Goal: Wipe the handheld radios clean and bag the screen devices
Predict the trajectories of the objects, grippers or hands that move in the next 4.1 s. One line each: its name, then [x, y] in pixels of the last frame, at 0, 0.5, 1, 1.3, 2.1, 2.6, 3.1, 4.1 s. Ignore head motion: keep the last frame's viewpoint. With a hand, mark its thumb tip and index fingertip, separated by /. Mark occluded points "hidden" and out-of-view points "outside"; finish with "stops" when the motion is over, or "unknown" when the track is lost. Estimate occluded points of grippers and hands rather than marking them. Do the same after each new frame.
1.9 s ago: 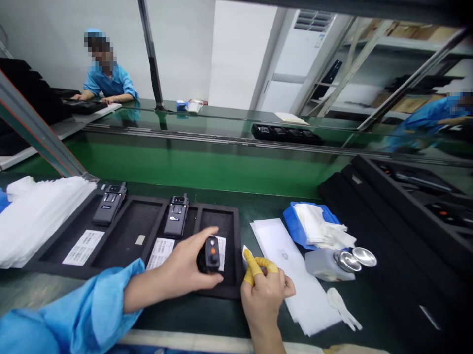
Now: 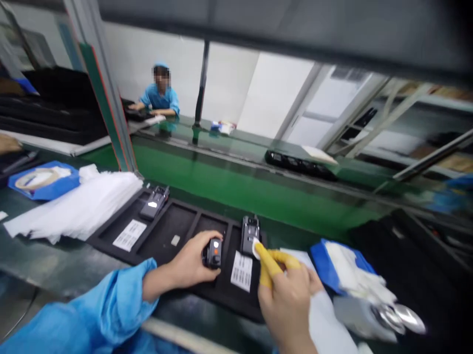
small white wiping cloth: [256, 248] [222, 249] [223, 249] [234, 246] [236, 248] [226, 251] [222, 247] [224, 245]
right hand: [275, 274]/[261, 260] [235, 267]/[219, 256] [241, 268]/[225, 264] [246, 264]/[231, 257] [250, 264]/[233, 252] [245, 266]/[229, 268] [242, 266]/[223, 262] [238, 262]/[223, 253]

